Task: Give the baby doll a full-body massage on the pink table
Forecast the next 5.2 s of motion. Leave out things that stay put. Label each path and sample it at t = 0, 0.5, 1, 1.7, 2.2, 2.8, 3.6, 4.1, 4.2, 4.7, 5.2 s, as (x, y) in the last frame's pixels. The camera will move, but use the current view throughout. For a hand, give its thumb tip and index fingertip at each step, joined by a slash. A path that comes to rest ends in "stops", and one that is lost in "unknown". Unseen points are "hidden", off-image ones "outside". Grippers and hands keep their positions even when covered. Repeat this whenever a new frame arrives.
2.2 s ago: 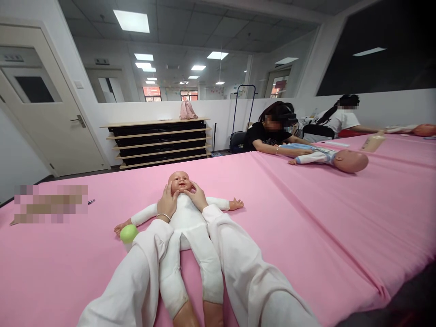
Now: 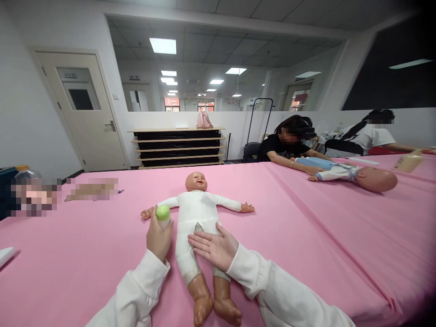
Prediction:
left hand: (170, 220)/(159, 205) (184, 233)/(177, 213) (226, 276)/(225, 238) (192, 239)/(200, 238) (197, 230)/(204, 231) (209, 217)/(220, 219) (200, 208)/(206, 205) (202, 218)/(211, 221) (206, 218)/(216, 222) (205, 216)/(214, 218) (191, 209)/(198, 207)
right hand: (213, 220)/(194, 233) (212, 224)/(194, 233) (217, 218)/(198, 224) (212, 224)/(206, 223) (208, 218)/(201, 218) (184, 208)/(180, 212) (207, 205)/(201, 200) (196, 202)/(193, 203) (187, 204)/(185, 206) (181, 202)/(178, 205) (196, 197)/(190, 196)

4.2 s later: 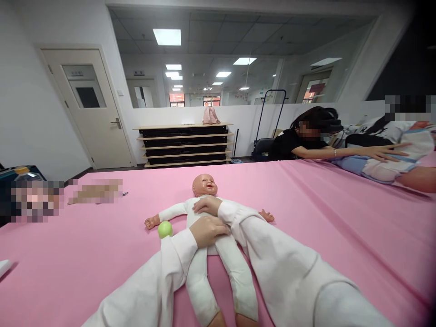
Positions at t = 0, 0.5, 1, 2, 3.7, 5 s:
left hand: (219, 232)/(231, 237) (217, 229)/(228, 230) (201, 219)/(209, 217) (217, 233)/(228, 232) (216, 229)/(224, 229) (225, 237)/(233, 238)
right hand: (196, 213)/(194, 214) (189, 210)/(186, 212) (205, 204)/(199, 202) (189, 214)/(186, 215) unknown

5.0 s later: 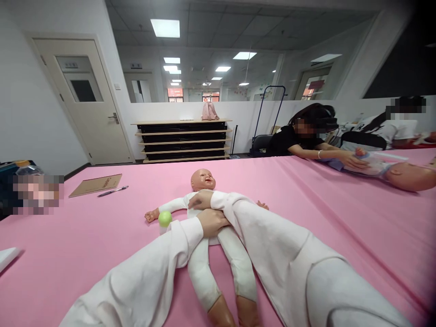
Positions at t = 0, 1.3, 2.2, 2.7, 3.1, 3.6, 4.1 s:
left hand: (223, 226)/(230, 227) (203, 211)/(207, 210) (184, 205)/(180, 197) (189, 202)/(186, 196) unknown
right hand: (195, 207)/(189, 208) (217, 208)/(211, 205) (231, 201)/(232, 195) (230, 201)/(232, 193) (230, 202)/(231, 196) (226, 202)/(227, 195) (192, 205)/(186, 205)

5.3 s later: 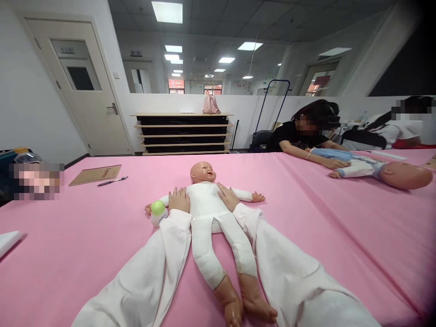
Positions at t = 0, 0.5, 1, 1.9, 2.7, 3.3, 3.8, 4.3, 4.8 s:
left hand: (186, 195)/(185, 188) (188, 194)/(187, 184) (183, 194)/(175, 184) (184, 197)/(178, 189) (183, 196)/(181, 189) (206, 200)/(214, 201) (218, 213)/(228, 210) (215, 214)/(224, 212) (213, 212)/(222, 212)
right hand: (217, 193)/(218, 187) (221, 192)/(222, 186) (227, 191)/(228, 184) (226, 192)/(224, 187) (225, 192)/(227, 187) (232, 189)/(236, 183) (230, 184)/(225, 179) unknown

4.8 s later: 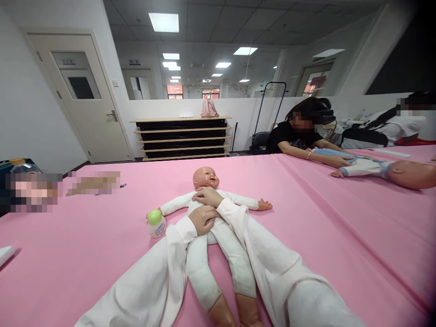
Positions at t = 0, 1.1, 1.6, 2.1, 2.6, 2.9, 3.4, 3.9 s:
left hand: (213, 219)/(223, 219) (206, 217)/(214, 214) (205, 215)/(212, 210) (201, 212)/(199, 200) (209, 223)/(218, 216) (209, 219)/(215, 210) (203, 216)/(208, 212) (206, 216)/(212, 208)
right hand: (195, 198)/(192, 201) (209, 201)/(201, 197) (215, 206)/(213, 198) (223, 203)/(215, 198) (213, 212)/(202, 206) (213, 208)/(206, 201) (219, 203)/(212, 202) (212, 207)/(205, 201)

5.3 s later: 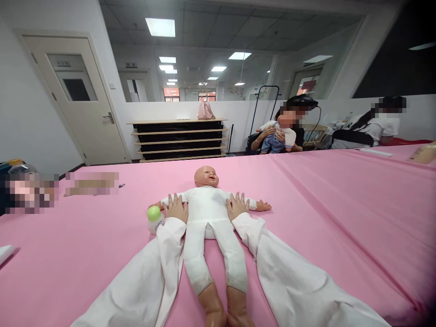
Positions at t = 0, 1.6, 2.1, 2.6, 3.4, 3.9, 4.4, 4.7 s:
left hand: (186, 203)/(182, 196) (183, 202)/(177, 193) (188, 202)/(188, 196) (189, 200)/(188, 189) (196, 210)/(196, 198) (194, 281)/(209, 287) (203, 268)/(210, 249) (192, 249)/(203, 251)
right hand: (228, 199)/(228, 192) (226, 201)/(228, 192) (225, 200)/(224, 193) (225, 201)/(221, 189) (223, 205)/(220, 193) (262, 326)/(233, 307) (219, 270)/(206, 246) (238, 248)/(223, 247)

